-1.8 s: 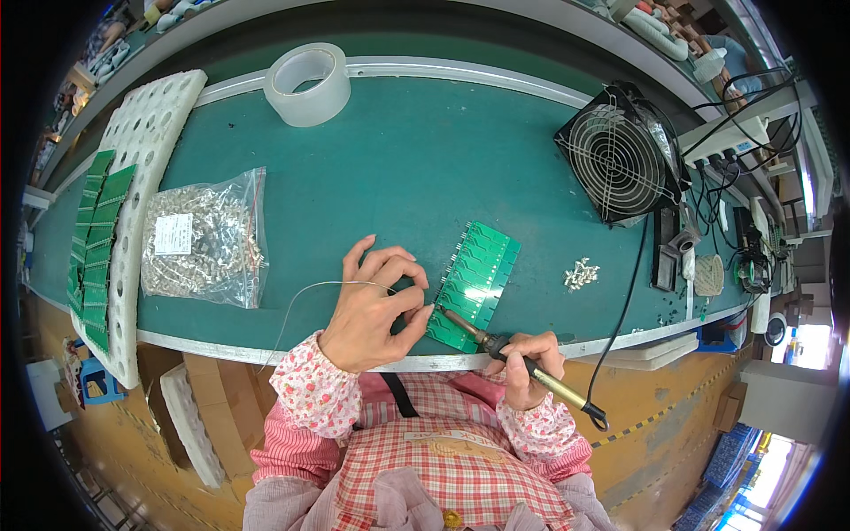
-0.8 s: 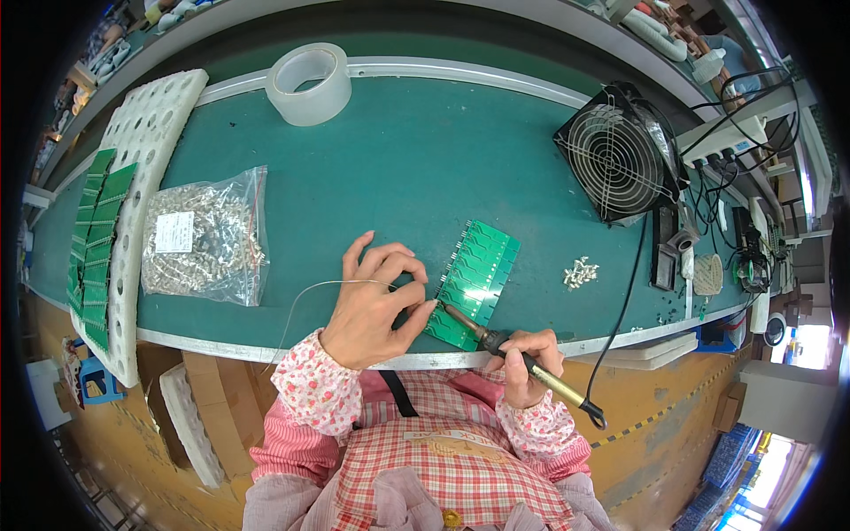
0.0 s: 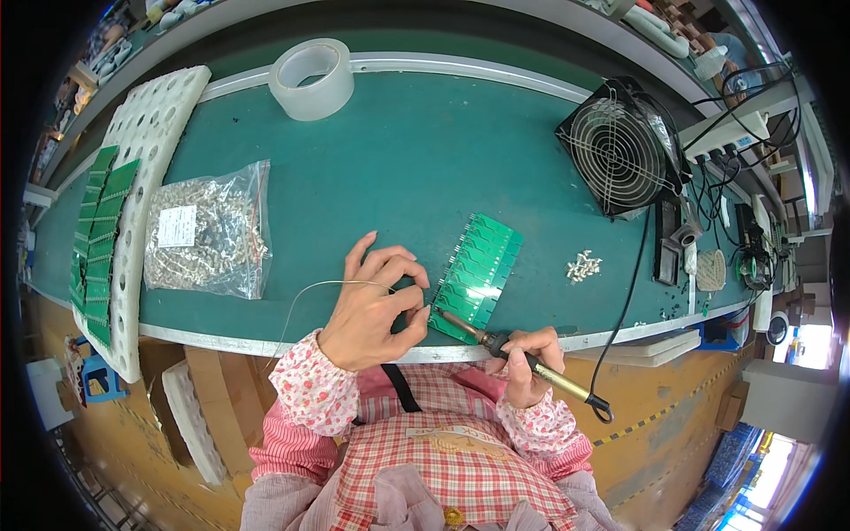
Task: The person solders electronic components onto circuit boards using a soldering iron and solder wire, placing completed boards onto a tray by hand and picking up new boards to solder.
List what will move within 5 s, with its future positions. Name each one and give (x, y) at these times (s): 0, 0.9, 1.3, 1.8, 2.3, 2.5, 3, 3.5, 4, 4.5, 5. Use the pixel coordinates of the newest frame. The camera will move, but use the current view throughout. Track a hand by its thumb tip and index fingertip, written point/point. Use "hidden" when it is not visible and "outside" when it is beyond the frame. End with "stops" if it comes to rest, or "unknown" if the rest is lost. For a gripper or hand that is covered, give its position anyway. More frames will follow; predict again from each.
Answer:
thin solder wire: (348, 281) (349, 283) (350, 283) (348, 286) (347, 304) (348, 304) (351, 305) (352, 306) (356, 308) (356, 307) (360, 322)
left hand: (418, 315)/(407, 316) (422, 311)/(408, 315) (423, 311)/(412, 313) (420, 312)/(407, 312) (411, 328)/(399, 332) (414, 328)/(402, 332) (416, 327)/(406, 328) (416, 325)/(409, 322) (418, 324)/(411, 321) (418, 323)/(414, 320) (406, 328)/(405, 320)

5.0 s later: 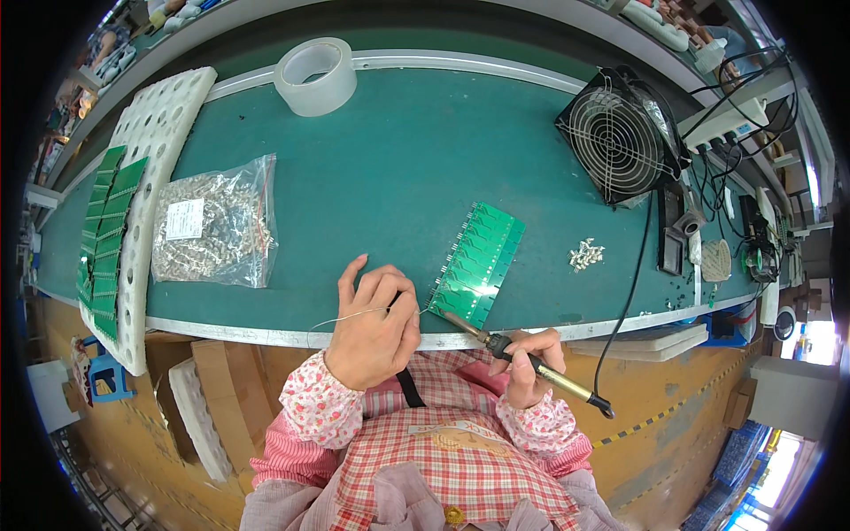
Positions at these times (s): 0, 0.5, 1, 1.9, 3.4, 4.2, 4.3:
green circuit board panel: (478, 265) (478, 265) (478, 265) (478, 265) (478, 265) (470, 236) (472, 229)
soldering iron: (522, 358) (516, 361) (516, 363) (530, 375) (700, 253) (713, 259) (713, 259)
thin solder wire: (364, 311) (367, 313) (370, 317) (358, 320) (341, 294) (380, 221) (382, 211)
left hand: (410, 316)/(409, 308) (418, 317)/(417, 310) (416, 317)/(416, 308) (404, 321)/(402, 311) (406, 289)/(385, 266) (415, 241)/(399, 223) (410, 229)/(398, 214)
right hand: (515, 350)/(516, 346) (506, 350)/(508, 347) (504, 353)/(508, 348) (516, 363)/(516, 359) (690, 251)/(689, 238) (514, 285)/(529, 264) (517, 278)/(527, 259)

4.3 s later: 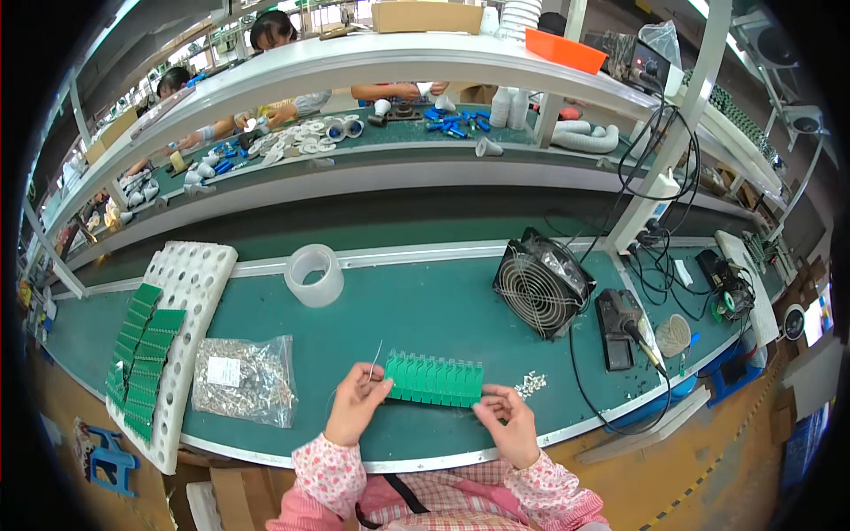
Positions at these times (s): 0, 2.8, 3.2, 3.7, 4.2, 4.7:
green circuit board panel: (434, 380) (416, 332) stops
thin solder wire: (371, 373) (374, 321) stops
left hand: (391, 384)/(383, 374) (379, 336)/(379, 331) (380, 337)/(379, 333) (376, 337)/(376, 332) stops
right hand: (475, 409)/(484, 394) outside outside outside outside/(504, 510) (494, 472)/(492, 437)

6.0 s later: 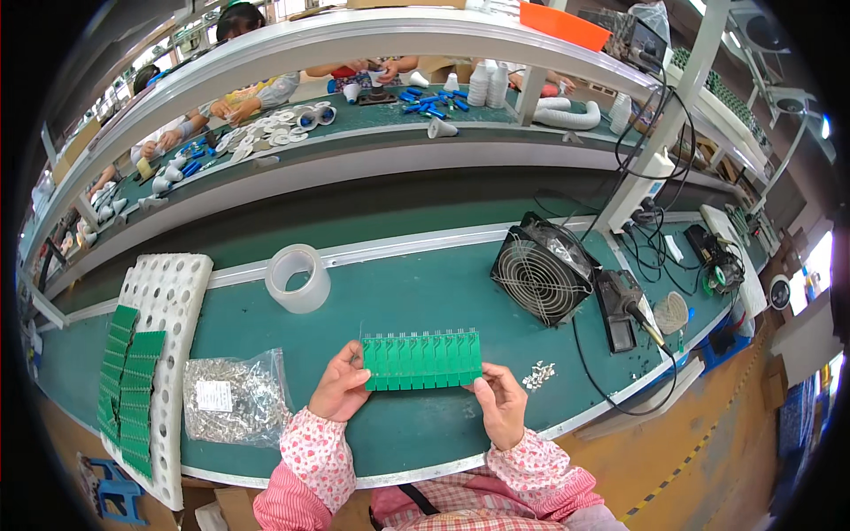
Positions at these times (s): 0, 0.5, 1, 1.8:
green circuit board panel: (422, 361) (425, 362) (433, 363) (440, 364)
thin solder wire: (360, 341) (364, 342) (368, 350) (376, 369)
left hand: (371, 371)/(364, 354) (370, 368)/(370, 353) (361, 346)/(374, 358) (371, 370)/(370, 388)
right hand: (476, 381)/(476, 366) (476, 386)/(476, 372) (484, 382)/(481, 370) (494, 375)/(489, 364)

